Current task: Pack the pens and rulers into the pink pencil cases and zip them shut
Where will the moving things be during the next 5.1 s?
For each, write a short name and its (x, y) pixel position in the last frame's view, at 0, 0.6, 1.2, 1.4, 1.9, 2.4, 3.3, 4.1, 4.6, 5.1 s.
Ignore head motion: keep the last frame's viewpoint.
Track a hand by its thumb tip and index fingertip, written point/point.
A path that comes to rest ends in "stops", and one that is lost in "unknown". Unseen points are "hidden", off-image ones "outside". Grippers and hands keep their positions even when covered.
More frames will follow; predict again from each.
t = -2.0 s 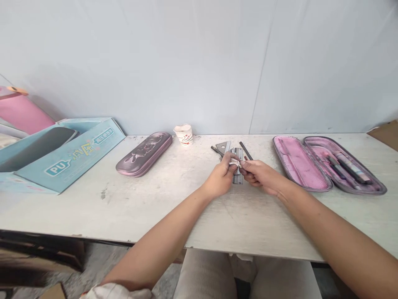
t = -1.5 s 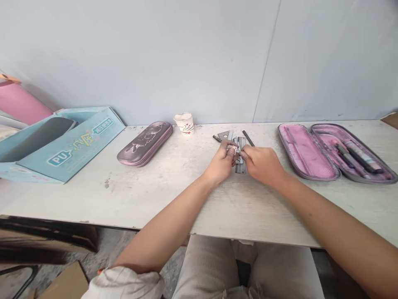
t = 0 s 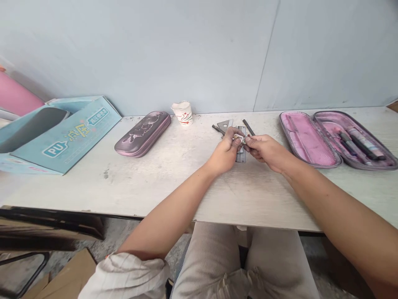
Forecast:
small white pencil sharpener: (238, 139) (240, 138) (224, 132) (225, 133) (228, 134) (265, 122) (355, 134) (147, 127) (150, 97) (157, 108)
short red pencil: (246, 144) (246, 141) (249, 135) (247, 135) (251, 138) (250, 139) stops
white paper cup: (182, 112) (182, 112) (182, 112) (182, 112) (182, 112) (182, 112) (182, 112) (182, 112) (178, 123) (178, 124)
left hand: (242, 140)/(244, 138) (243, 139)/(245, 138) (226, 130)/(229, 129) (228, 128)/(230, 129) (228, 129)/(230, 129) (272, 120)/(269, 122) (364, 138)/(357, 139) (155, 130)/(156, 132) (154, 107)/(154, 102) (159, 114)/(166, 112)
right hand: (243, 138)/(248, 151) (245, 137)/(247, 153) (249, 135)/(248, 139) (245, 139)/(244, 133) (248, 138)/(238, 128) (281, 123)/(276, 123) (372, 133)/(366, 127) (202, 120)/(200, 115) (179, 123)/(183, 123) (180, 123)/(182, 123)

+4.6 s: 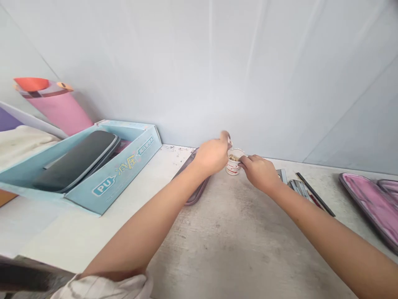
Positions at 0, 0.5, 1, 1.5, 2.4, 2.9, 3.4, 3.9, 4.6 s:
small white pencil sharpener: (229, 140) (231, 151) (279, 158) outside outside stops
short red pencil: (316, 202) (316, 202) (316, 202) (316, 202) (316, 202) (322, 194) (390, 200) outside outside
white paper cup: (234, 162) (235, 163) (239, 152) stops
left hand: (229, 149)/(229, 145) (231, 157)/(236, 154) (280, 166)/(284, 157) outside (391, 150)/(383, 146) (322, 198)/(317, 191) (393, 200)/(379, 204) outside outside
right hand: (242, 165)/(242, 164) (245, 166)/(242, 164) (281, 167)/(277, 158) outside outside (326, 201)/(323, 196) outside/(390, 213) outside outside

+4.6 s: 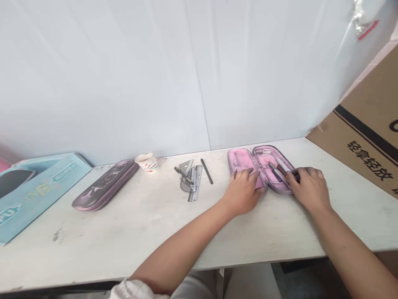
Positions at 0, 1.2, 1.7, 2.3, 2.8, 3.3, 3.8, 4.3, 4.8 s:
black pen: (206, 171) (204, 180) (208, 181) (202, 183) (209, 173) (199, 177) (247, 164) (265, 167) (275, 177)
left hand: (264, 190)/(260, 173) (187, 190)/(193, 184) (188, 191)/(197, 183) (193, 190)/(198, 181) (188, 184)/(193, 175) (182, 186)/(187, 184) (226, 168)/(225, 154) (252, 177)/(253, 172) (179, 190)/(182, 183)
right hand: (289, 173)/(294, 175) (211, 181)/(209, 180) (214, 180)/(211, 181) (207, 187)/(208, 186) (219, 176)/(215, 174) (209, 178)/(208, 179) (253, 174)/(255, 170) (266, 171)/(267, 168) (184, 184)/(192, 178)

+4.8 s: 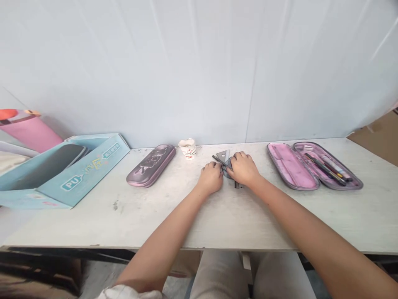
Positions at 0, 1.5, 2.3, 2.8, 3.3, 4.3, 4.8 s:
dark pen: (221, 163) (328, 159) (328, 162) stops
wide gray triangle ruler: (223, 156) (223, 156) (223, 156) (218, 153) (261, 140) (283, 160) (289, 165)
left hand: (222, 173)/(222, 167) (336, 175)/(328, 164) (220, 154)/(220, 152) unknown
right hand: (228, 167)/(232, 163) (343, 167)/(343, 166) (238, 160)/(238, 160) (218, 157)/(219, 156) (265, 148)/(262, 142) (292, 166)/(285, 163) (249, 173)/(239, 169)

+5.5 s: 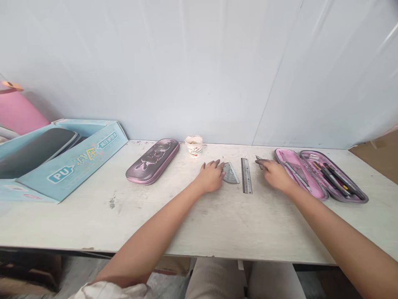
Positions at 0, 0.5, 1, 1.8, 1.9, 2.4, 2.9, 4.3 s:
narrow gray triangle ruler: (261, 163) (272, 161) (272, 161) (272, 161) (272, 161) (272, 161) (272, 161) (248, 171)
gray protractor: (229, 174) (231, 166) (315, 162) (311, 174) stops
straight gray ruler: (246, 175) (246, 175) (246, 175) (246, 175) (247, 174) (256, 163) (305, 168) (308, 171)
left hand: (225, 172)/(225, 164) (229, 150)/(227, 154) (307, 165)/(302, 155) (252, 151)/(249, 151) (250, 154)/(249, 155) (260, 149)/(261, 150) (313, 152)/(311, 154) (242, 150)/(239, 153)
right hand: (264, 169)/(254, 162) (237, 173)/(230, 168) (312, 163)/(309, 155) (265, 152)/(253, 155) (258, 150)/(247, 156) (252, 163)/(248, 154) (302, 165)/(297, 158) (247, 180)/(247, 174)

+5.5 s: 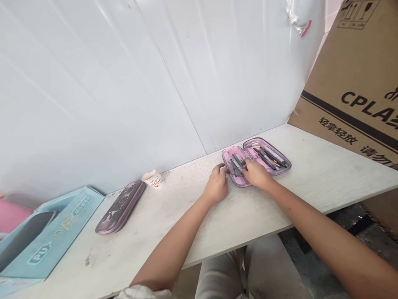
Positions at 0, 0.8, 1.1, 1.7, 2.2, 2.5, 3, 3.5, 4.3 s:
pink pencil case: (255, 161) (245, 167) (222, 185) (210, 176) (190, 178) (196, 179) (219, 179) (217, 188) (203, 175)
left hand: (226, 178)/(231, 171) (224, 184)/(229, 171) (214, 208)/(213, 196) (225, 178)/(218, 167) (187, 162)/(185, 169) (200, 165)/(193, 169) (235, 167)/(225, 167) (232, 178)/(232, 170) (175, 158)/(189, 154)
right hand: (242, 169)/(243, 164) (268, 156)/(272, 155) (238, 158)/(238, 161) (226, 156)/(225, 160) (206, 179)/(208, 175) (225, 173)/(225, 176) (225, 161)/(231, 163) (234, 171)/(228, 166) (208, 174)/(211, 159)

